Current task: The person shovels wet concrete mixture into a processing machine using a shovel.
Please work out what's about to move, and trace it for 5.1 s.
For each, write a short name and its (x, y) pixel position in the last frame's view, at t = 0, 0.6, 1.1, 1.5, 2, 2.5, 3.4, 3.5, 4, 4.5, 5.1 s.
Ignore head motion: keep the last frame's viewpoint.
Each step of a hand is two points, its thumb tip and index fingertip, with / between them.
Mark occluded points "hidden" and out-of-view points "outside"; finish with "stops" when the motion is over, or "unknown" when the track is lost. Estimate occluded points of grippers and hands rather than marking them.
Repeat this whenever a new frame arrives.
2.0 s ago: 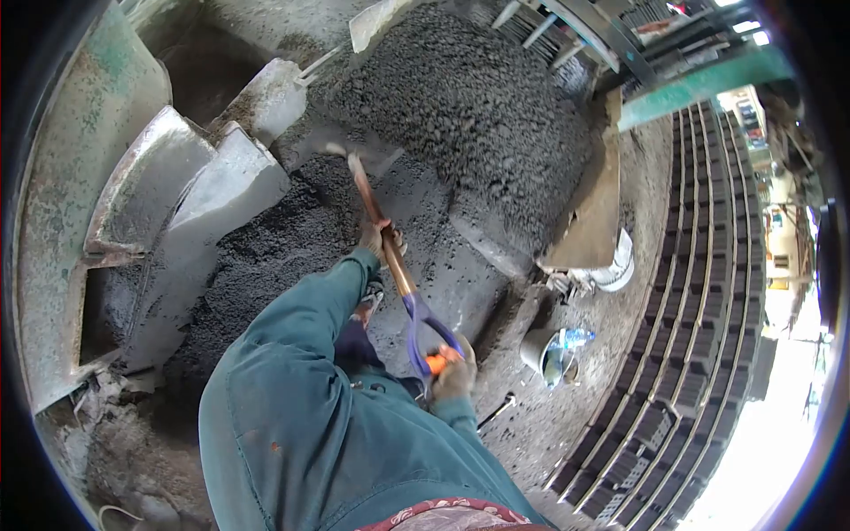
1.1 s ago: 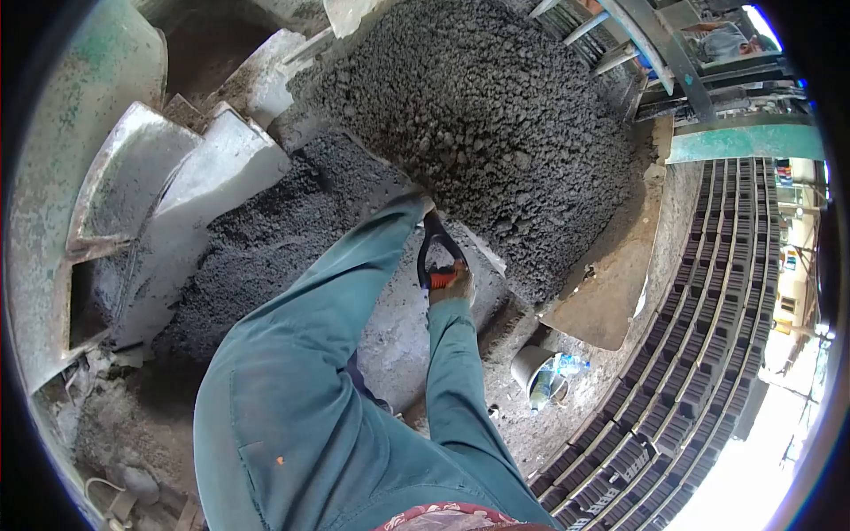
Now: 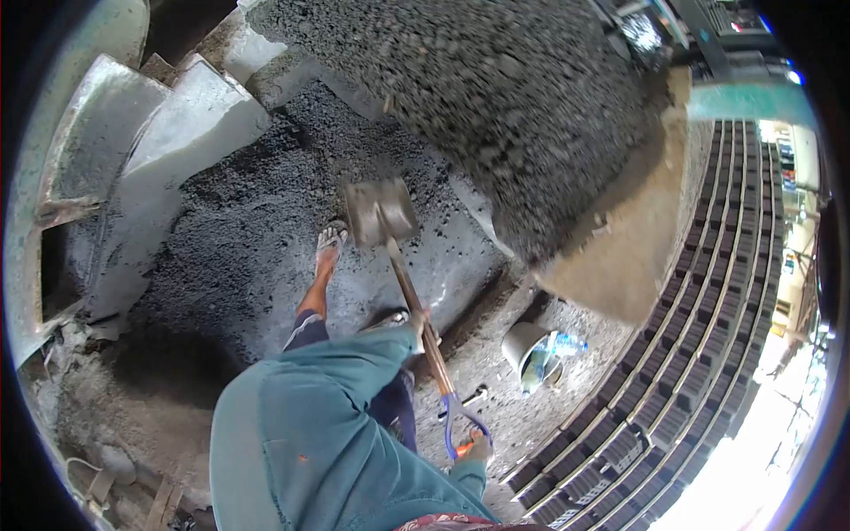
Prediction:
shovel with wooden shaft and blue-orange handle: (412, 297) (358, 163) (338, 228) (309, 330) (297, 306) (338, 371) (305, 333) (367, 375) (377, 396) (362, 392) (420, 237)
left hand: (428, 306)/(428, 316) (364, 156)/(367, 159) (363, 239)/(363, 243) (319, 314)/(316, 318) (316, 322)/(321, 338) (352, 377)/(351, 378) (318, 421)/(311, 414) (365, 480)/(352, 467) (410, 419)/(396, 405) (364, 481)/(352, 477) (461, 234)/(448, 231)
right hand: (472, 432)/(475, 431) (432, 237)/(434, 238) (452, 363)/(453, 361) (419, 451)/(425, 451) (406, 431)/(404, 431) (365, 485)/(366, 486) (325, 472)/(321, 471) (335, 490)/(334, 486) (298, 473)/(301, 475) (331, 523)/(334, 518) outside/(346, 525)

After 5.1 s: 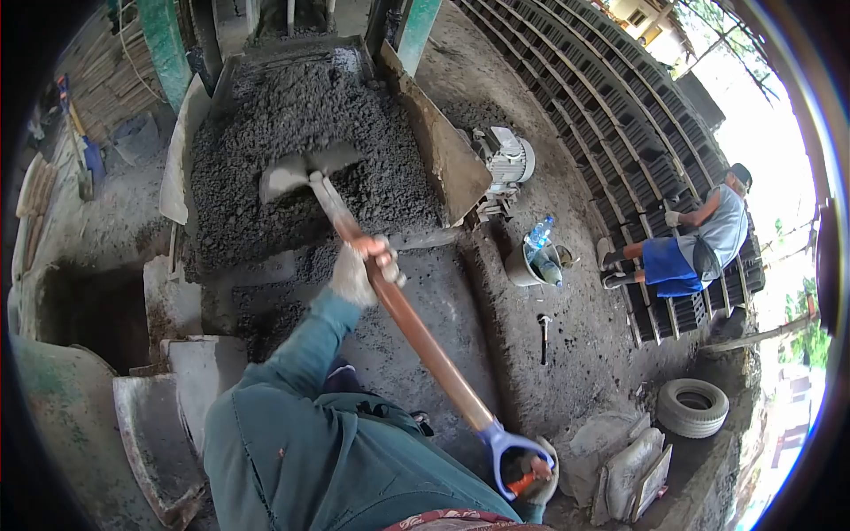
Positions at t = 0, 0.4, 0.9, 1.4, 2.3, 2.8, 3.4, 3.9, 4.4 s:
shovel with wooden shaft and blue-orange handle: (373, 263) (377, 268) (504, 362) (459, 309) (505, 380) (465, 318) (480, 395) (352, 227) (426, 312)
left hand: (380, 243)/(376, 248) (365, 191)/(361, 201) (526, 347)/(518, 352) (457, 278)/(452, 277) (531, 380)/(526, 383) (437, 221)/(437, 238) (404, 377)/(496, 362) (288, 166)/(330, 164) (439, 344)/(440, 344)
right hand: (542, 453)/(543, 441) (541, 439)/(536, 415) (613, 504)/(615, 482) (583, 467)/(568, 447) (600, 512)/(596, 508) (595, 484)/(604, 458) unknown

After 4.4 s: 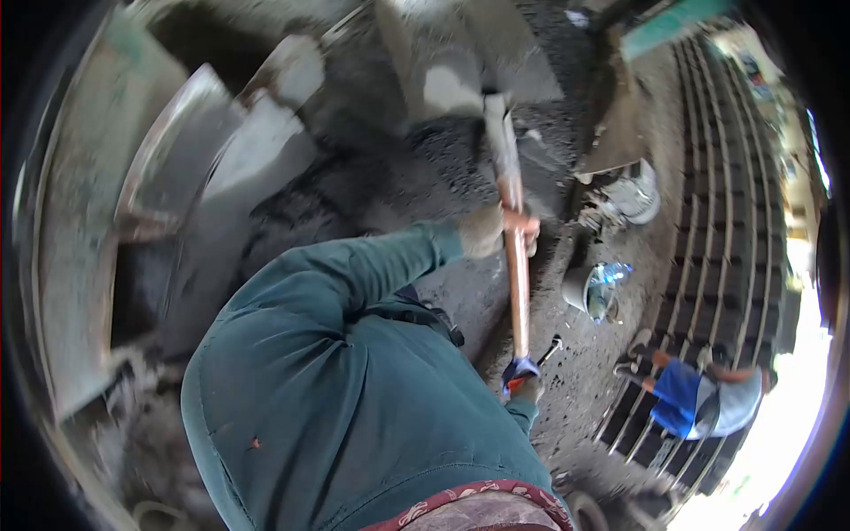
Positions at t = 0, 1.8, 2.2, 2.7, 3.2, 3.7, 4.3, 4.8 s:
shovel with wooden shaft and blue-orange handle: (513, 219) (252, 396) (256, 410) (314, 412) (316, 462) (309, 459) (316, 421) (315, 406)
left hand: (534, 221)/(531, 224) (253, 351)/(256, 343) (259, 380)/(265, 377) (324, 375)/(331, 373) (334, 508)/(340, 495) (364, 520)/(371, 515) (364, 496)/(366, 491) (362, 490)/(370, 485)
right hand: (528, 368)/(525, 365) (305, 426)/(269, 424) (290, 432)/(271, 424) (374, 433)/(348, 431) (273, 422)/(280, 406) (287, 423)/(290, 422) (322, 427)/(325, 425) (309, 403)/(312, 402)

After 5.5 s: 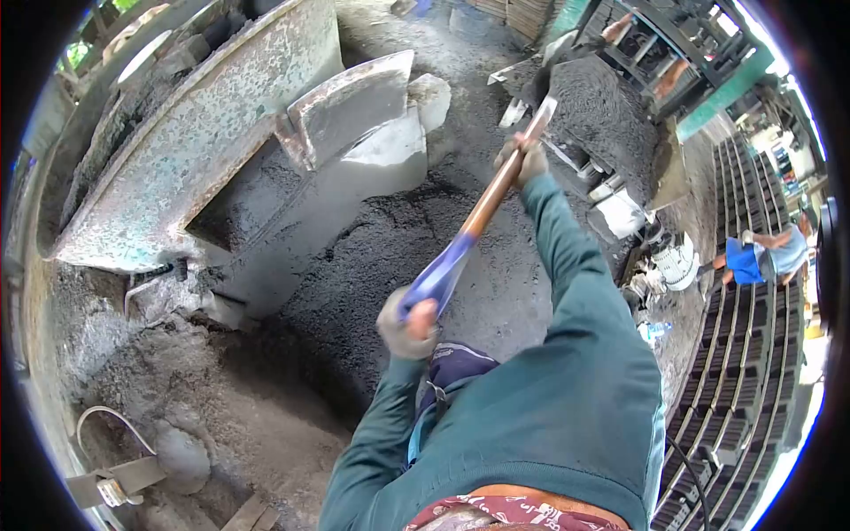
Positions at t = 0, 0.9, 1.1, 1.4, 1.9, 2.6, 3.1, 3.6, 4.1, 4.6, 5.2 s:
shovel with wooden shaft and blue-orange handle: (498, 190) (439, 464) (395, 445) (362, 420) (408, 388) (563, 127) (444, 361) (354, 476) (242, 380) (303, 417) (398, 441)
left hand: (418, 307)/(419, 310) outside (450, 520)/(456, 508) (400, 488)/(409, 483) (407, 484)/(422, 485) (534, 236)/(505, 227) (403, 477)/(387, 474) outside (276, 450)/(258, 437) (362, 488)/(352, 485) (465, 526)/(472, 512)
right hand: (518, 140)/(513, 145) (419, 462)/(422, 462) (381, 440)/(383, 441) (350, 412)/(353, 411) (396, 373)/(398, 372) (563, 93)/(563, 98) (450, 317)/(448, 306) (335, 420)/(340, 422) (251, 353)/(256, 356) (313, 410)/(319, 407) (394, 439)/(395, 440)

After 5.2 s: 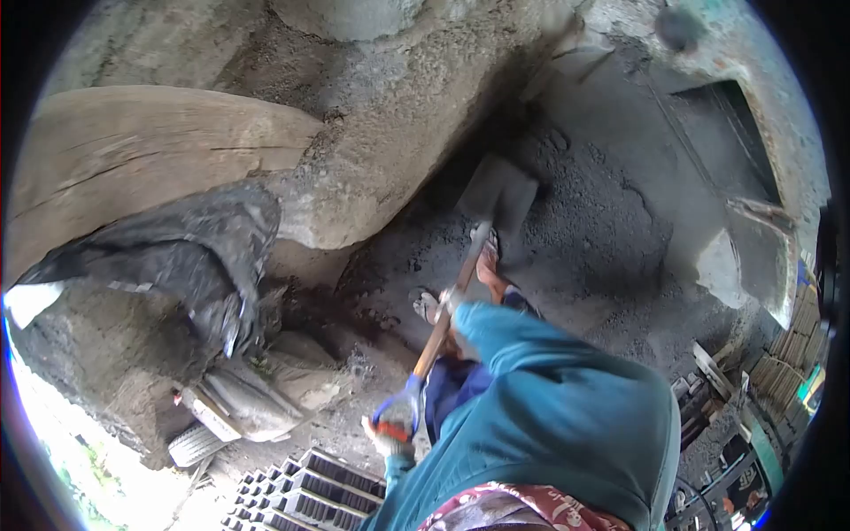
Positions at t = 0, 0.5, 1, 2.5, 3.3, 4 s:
shovel with wooden shaft and blue-orange handle: (449, 308) (454, 233) (465, 327) (647, 489) (568, 393) (604, 315)
left hand: (360, 419)/(383, 422) (377, 305)/(390, 313) (349, 375)/(364, 385) (545, 457)/(557, 451) (571, 350)/(564, 358) (577, 252)/(574, 256)
right hand: (438, 287)/(438, 290) (455, 207)/(456, 210) (470, 303)/(473, 301) (662, 495)/(659, 489) (589, 398)/(575, 396) (678, 425)/(704, 396)

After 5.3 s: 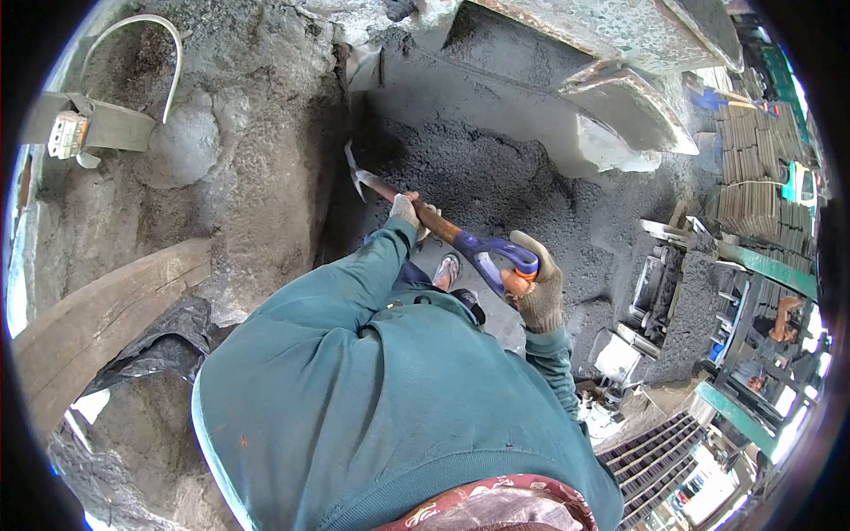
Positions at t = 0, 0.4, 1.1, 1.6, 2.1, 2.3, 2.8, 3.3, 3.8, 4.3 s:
shovel with wooden shaft and blue-orange handle: (425, 215) (420, 212) (454, 223) (489, 305) (541, 343) (543, 352) (530, 354) (564, 308) (550, 339) (568, 358)
left hand: (416, 192)/(418, 197) (420, 192)/(421, 197) (447, 206)/(450, 213) (465, 238)/(463, 244) (547, 286)/(542, 287) (540, 336)/(534, 340) (522, 358)/(520, 357) (563, 320)/(555, 320) (566, 338)/(561, 338) (603, 367)/(593, 368)
right hand: (505, 270)/(516, 237) (482, 257)/(489, 232) (526, 265)/(527, 256) (539, 422)/(567, 421) (505, 437)/(515, 442) (495, 425)/(492, 428) (502, 411)/(502, 413) (522, 389)/(521, 389) (463, 440)/(461, 440) (449, 423)/(450, 425)

